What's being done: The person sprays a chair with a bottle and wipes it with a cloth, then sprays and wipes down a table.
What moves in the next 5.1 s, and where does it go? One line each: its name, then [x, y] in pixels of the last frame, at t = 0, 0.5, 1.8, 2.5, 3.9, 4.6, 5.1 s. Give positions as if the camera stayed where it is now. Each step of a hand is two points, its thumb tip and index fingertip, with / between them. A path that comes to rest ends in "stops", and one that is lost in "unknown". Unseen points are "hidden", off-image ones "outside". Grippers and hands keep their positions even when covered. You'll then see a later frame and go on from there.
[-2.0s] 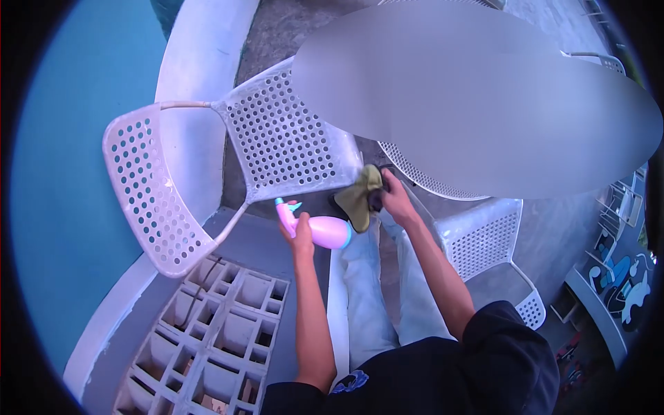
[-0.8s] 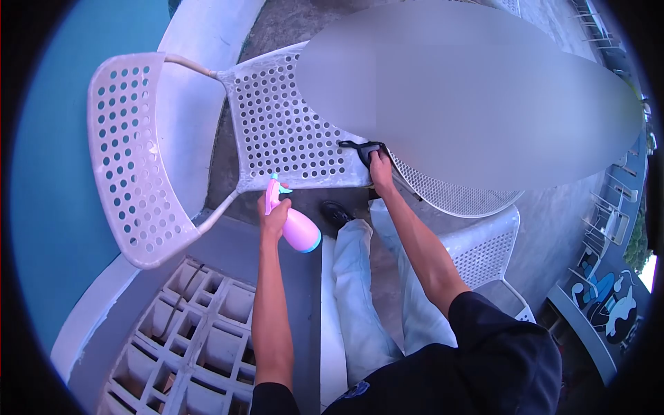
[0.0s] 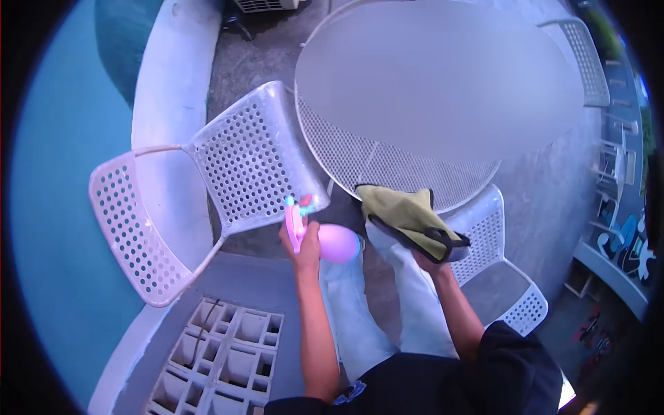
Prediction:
pink spray bottle: [327, 239] [397, 105] [388, 186] [432, 233] [364, 94] stops
grey and green cleaning cloth: [411, 221] [472, 200] [472, 205] [485, 227] [384, 27] [358, 9] [446, 23]
left hand: [314, 225]/[306, 202] [389, 71]/[389, 63] [370, 154]/[368, 153] [434, 215]/[436, 211] [357, 96]/[356, 86] stops
right hand: [409, 246]/[414, 229] [482, 222]/[472, 201] [499, 239]/[473, 205] [515, 258]/[502, 231] [367, 33]/[369, 18] [333, 22]/[324, 12] [435, 9]/[437, 2]

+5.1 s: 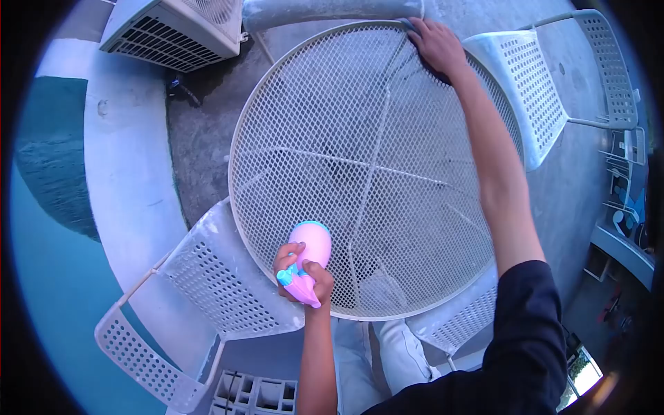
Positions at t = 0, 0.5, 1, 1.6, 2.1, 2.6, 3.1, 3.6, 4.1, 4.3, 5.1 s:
pink spray bottle: [306, 255] [310, 253] [311, 256] [309, 255] [306, 259] [311, 255] [309, 260] [313, 252] [312, 257] [310, 259] [335, 272]
grey and green cleaning cloth: [431, 52] [281, 84] [422, 44] [356, 181] [335, 84] [421, 64] [431, 81] [474, 131] [502, 174] [488, 219] [489, 221]
left hand: [303, 260]/[292, 257] [302, 259]/[289, 256] [302, 262]/[288, 255] [302, 258]/[288, 250] [301, 258]/[293, 254] [301, 258]/[288, 250] [300, 258]/[284, 249] [300, 256]/[283, 247] [300, 258]/[285, 250] [299, 257]/[286, 248] [302, 241]/[297, 239]
right hand: [409, 32]/[411, 18] [247, 124]/[244, 117] [409, 39]/[405, 17] [368, 238]/[351, 219] [294, 101]/[304, 66] [415, 67]/[424, 41] [371, 75]/[397, 54] [338, 132]/[328, 101] [487, 182]/[509, 165] [471, 228]/[494, 211] unknown

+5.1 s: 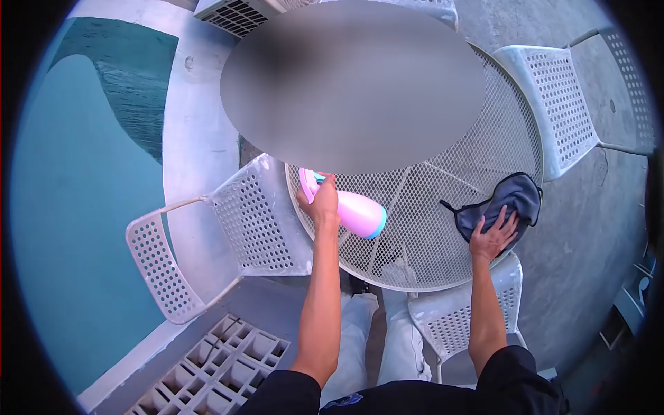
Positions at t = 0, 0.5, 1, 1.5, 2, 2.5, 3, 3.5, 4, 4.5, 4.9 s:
pink spray bottle: [349, 210] [358, 269] [333, 295] [336, 296] [343, 309] [347, 316] [350, 326] [358, 323] [357, 307] [383, 297] [383, 299]
grey and green cleaning cloth: [498, 213] [498, 214] [463, 153] [320, 202] [329, 208] [357, 242] [382, 270] [403, 261] [332, 192] [484, 153] [415, 191]
left hand: [330, 177]/[326, 174] [340, 241]/[339, 243] [325, 282]/[325, 274] [332, 283]/[331, 275] [340, 298]/[338, 288] [343, 304]/[341, 294] [349, 313]/[346, 304] [356, 308]/[355, 299] [353, 294]/[347, 285] [382, 283]/[378, 271] [383, 284]/[383, 273]

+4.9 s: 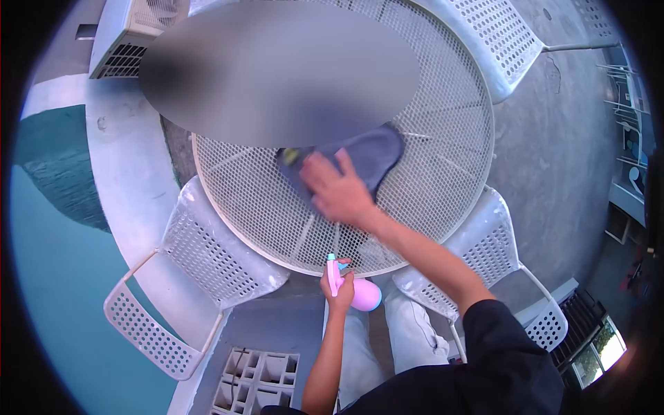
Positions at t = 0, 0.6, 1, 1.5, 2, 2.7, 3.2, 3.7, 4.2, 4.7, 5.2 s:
pink spray bottle: [357, 290] [361, 289] [357, 291] [353, 288] [338, 295] [309, 332] [319, 328] [323, 327] [333, 324] [342, 322] [343, 317]
grey and green cleaning cloth: [342, 166] [438, 63] [458, 135] [416, 110] [258, 218] [333, 257] [330, 241] [289, 264] [366, 231] [422, 129] [361, 234]
left hand: [351, 275]/[346, 263] [356, 276]/[351, 265] [353, 273]/[350, 264] [350, 274]/[349, 262] [342, 279]/[340, 271] [302, 322]/[296, 313] [313, 320]/[309, 309] [317, 318]/[311, 308] [325, 315]/[322, 304] [334, 314]/[332, 303] [336, 306]/[332, 295]
right hand: [318, 196]/[307, 169] [396, 58]/[395, 33] [448, 149]/[470, 128] [373, 105]/[397, 76] [227, 238]/[219, 204] [337, 298]/[327, 290] [331, 257]/[322, 235] [300, 302]/[297, 295] [372, 260]/[364, 250] [379, 139]/[390, 97] [364, 277]/[343, 235]

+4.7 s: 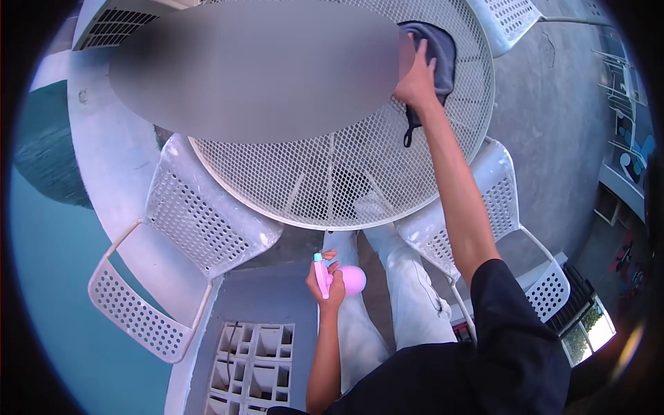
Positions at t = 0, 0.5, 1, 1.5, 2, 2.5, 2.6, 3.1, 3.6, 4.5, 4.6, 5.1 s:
pink spray bottle: [343, 279] [345, 273] [370, 259] [388, 235] [401, 220] [402, 217] [402, 218] [403, 218] [396, 215] [400, 218] stops
grey and green cleaning cloth: [425, 67] [362, 178] [423, 20] [462, 46] [459, 107] [468, 23] [471, 33] [477, 94] [458, 147] [464, 52] [470, 85] [449, 150]
left hand: [334, 271]/[331, 257] [336, 261]/[331, 248] [361, 250]/[360, 235] [377, 221]/[376, 202] [389, 205]/[388, 187] [391, 195]/[392, 178] [392, 197]/[393, 179] [392, 197]/[394, 180] [386, 199]/[389, 180] [391, 203]/[394, 185] [391, 202]/[395, 184] [396, 204]/[398, 189]
right hand: [380, 77]/[392, 35] [365, 227]/[343, 177] [397, 46]/[389, 1] [444, 65]/[465, 30] [441, 124]/[471, 92] [449, 20]/[465, 4] [462, 32]/[476, 18] [483, 110]/[496, 93] [447, 162]/[472, 142] [481, 61]/[497, 50] [486, 98]/[507, 85] [458, 158]/[475, 156]

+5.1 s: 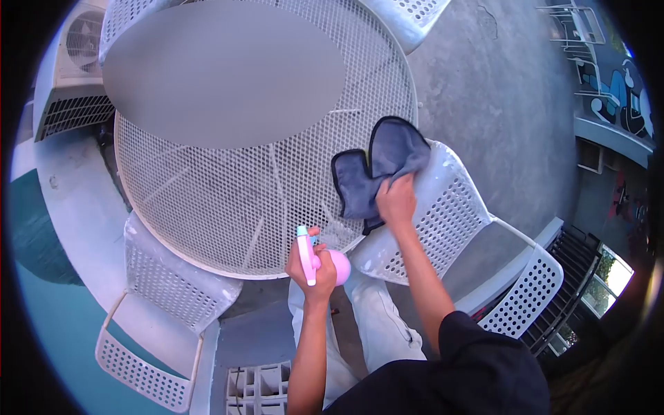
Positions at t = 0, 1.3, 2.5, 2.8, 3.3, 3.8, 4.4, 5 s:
pink spray bottle: [326, 265] [256, 324] [296, 297] [274, 308] [289, 304] [275, 313] [271, 325] [279, 310]
grey and green cleaning cloth: [379, 171] [239, 205] [357, 221] [332, 156] [236, 254] [288, 256] [331, 233] [373, 210]
left hand: [317, 250]/[315, 235] [250, 319]/[241, 311] [302, 266]/[303, 258] [266, 295]/[260, 284] [278, 296]/[267, 287] [266, 308]/[254, 304] [261, 319]/[250, 315] [266, 306]/[256, 298]
right hand: [389, 177]/[411, 168] [234, 225]/[233, 184] [342, 229]/[364, 193] [306, 138]/[335, 102] [241, 287]/[211, 264] [300, 283]/[277, 254] [234, 282]/[210, 279] [392, 227]/[363, 206]

